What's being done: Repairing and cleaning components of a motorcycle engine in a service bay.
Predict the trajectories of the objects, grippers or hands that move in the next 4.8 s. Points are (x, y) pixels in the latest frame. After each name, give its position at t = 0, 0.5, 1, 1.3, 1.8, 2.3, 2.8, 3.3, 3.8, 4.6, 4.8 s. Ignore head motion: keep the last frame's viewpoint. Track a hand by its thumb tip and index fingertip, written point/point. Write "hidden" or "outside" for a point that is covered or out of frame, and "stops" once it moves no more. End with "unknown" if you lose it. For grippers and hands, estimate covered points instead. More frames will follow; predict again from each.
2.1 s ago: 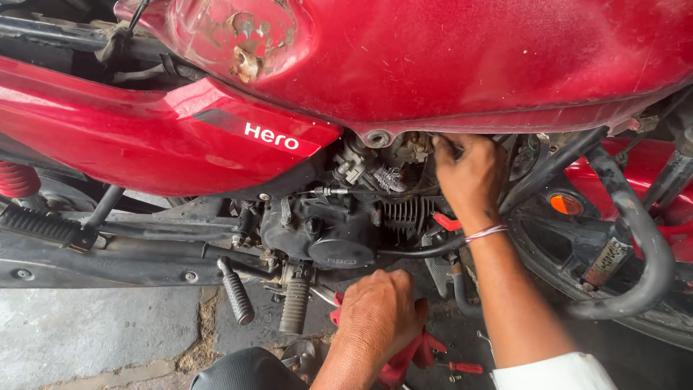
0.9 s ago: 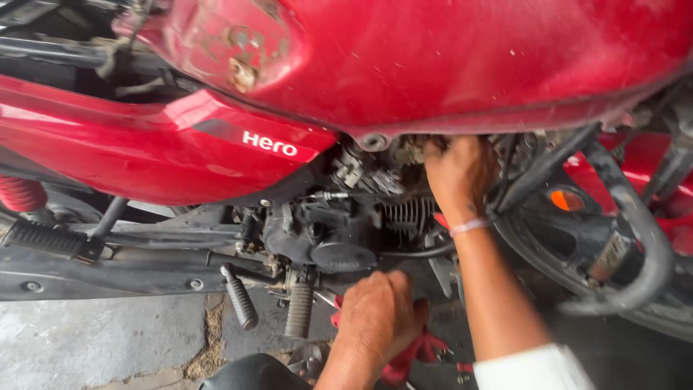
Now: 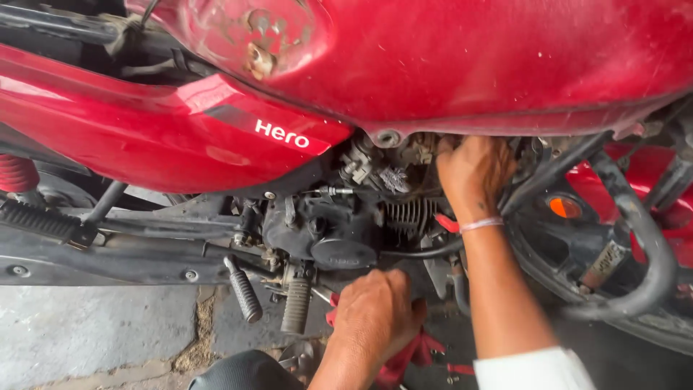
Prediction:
right hand: (437, 133)/(445, 118) (436, 134)/(444, 123) (425, 151)/(426, 148) (435, 142)/(433, 149) (431, 160)/(423, 162) (435, 113)/(450, 89) (425, 121)/(433, 98) (424, 133)/(419, 125) (441, 131)/(434, 124) (439, 123)/(438, 121) (445, 139)/(436, 143)

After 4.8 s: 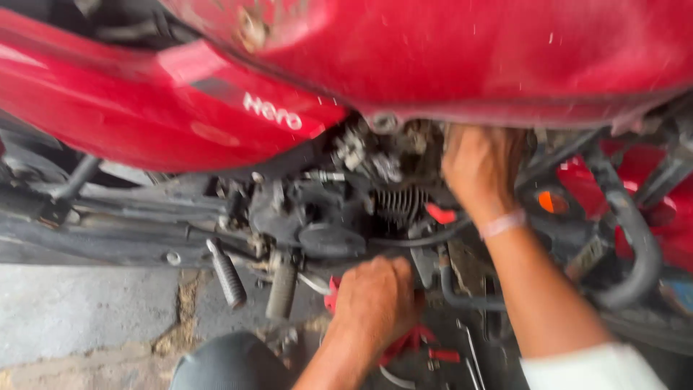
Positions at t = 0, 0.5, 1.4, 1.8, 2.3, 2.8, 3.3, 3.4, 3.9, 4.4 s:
right hand: (451, 133)/(442, 136) (429, 149)/(426, 151) (425, 156)/(426, 150) (429, 140)/(430, 129) (431, 138)/(433, 135) (421, 144)/(421, 143) (412, 153)/(411, 145) (435, 150)/(435, 145) (435, 140)/(443, 125) (438, 124)/(433, 115)

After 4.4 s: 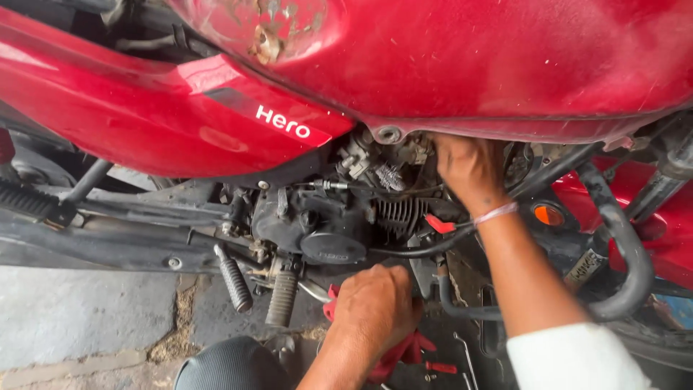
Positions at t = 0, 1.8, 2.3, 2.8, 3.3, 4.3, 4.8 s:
red cloth rag: (402, 352) hidden (384, 319) (369, 315) (361, 312) (373, 326) (370, 316)
right hand: (440, 134)/(435, 125) (371, 110)/(352, 88) (425, 170)/(421, 168) (401, 128)/(388, 110) (400, 116)/(399, 105) (384, 141)/(383, 140) (392, 130)/(385, 121)

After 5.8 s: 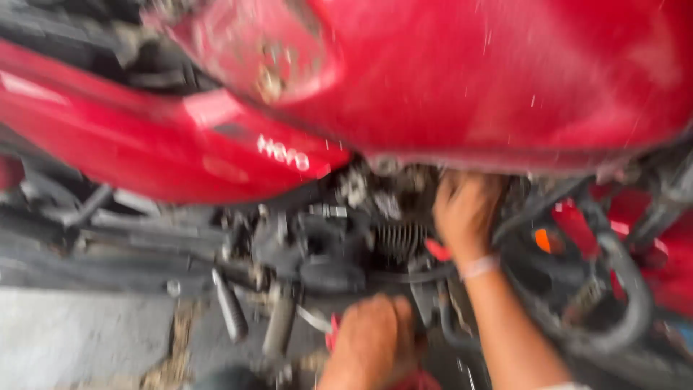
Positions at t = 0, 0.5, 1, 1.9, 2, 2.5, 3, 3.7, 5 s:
small metal wrench: hidden hidden hidden hidden hidden (439, 156) (437, 162) (448, 169) (467, 168)
red cloth rag: (414, 381) (415, 380) (412, 378) (410, 365) (407, 376) (407, 366) (407, 375) (409, 369) (406, 369)
left hand: (426, 334)/(399, 320) (422, 330)/(395, 311) (421, 325)/(399, 314) (427, 323)/(400, 310) (425, 315)/(399, 305) (425, 319)/(400, 308) (420, 323)/(399, 316) (421, 319)/(398, 306) (422, 320)/(397, 308)
right hand: (433, 180)/(431, 178) (439, 174)/(432, 166) (421, 165)/(424, 155) (422, 159)/(433, 153) (448, 155)/(454, 146) (425, 154)/(430, 142) (416, 155)/(420, 149) (440, 170)/(448, 166) (458, 166)/(462, 161)

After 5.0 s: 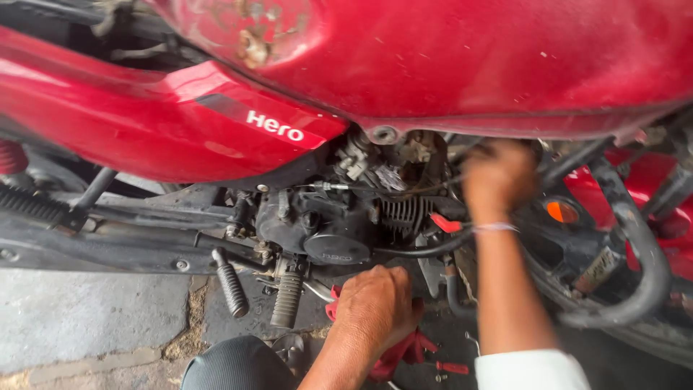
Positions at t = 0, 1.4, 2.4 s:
small metal wrench: (468, 152) hidden (526, 207)
red cloth rag: (403, 350) (399, 346) (388, 349)
left hand: (419, 303)/(395, 291) (414, 300)/(395, 292) (409, 296)/(381, 283)
right hand: (459, 150)/(463, 144) (418, 148)/(424, 150) (543, 217)/(553, 212)

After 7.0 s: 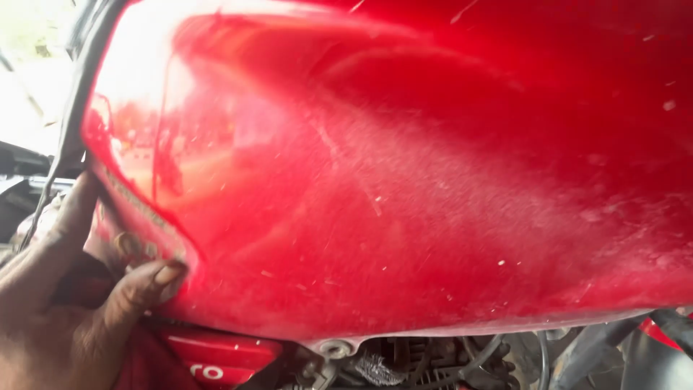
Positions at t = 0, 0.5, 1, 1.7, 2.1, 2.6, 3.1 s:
small metal wrench: hidden hidden hidden (409, 301) (436, 306) (409, 324) hidden
red cloth rag: (143, 363) outside (209, 386) outside outside outside outside
left hand: (162, 263)/(86, 174) (15, 334)/outside (228, 245)/(164, 194) outside outside outside outside

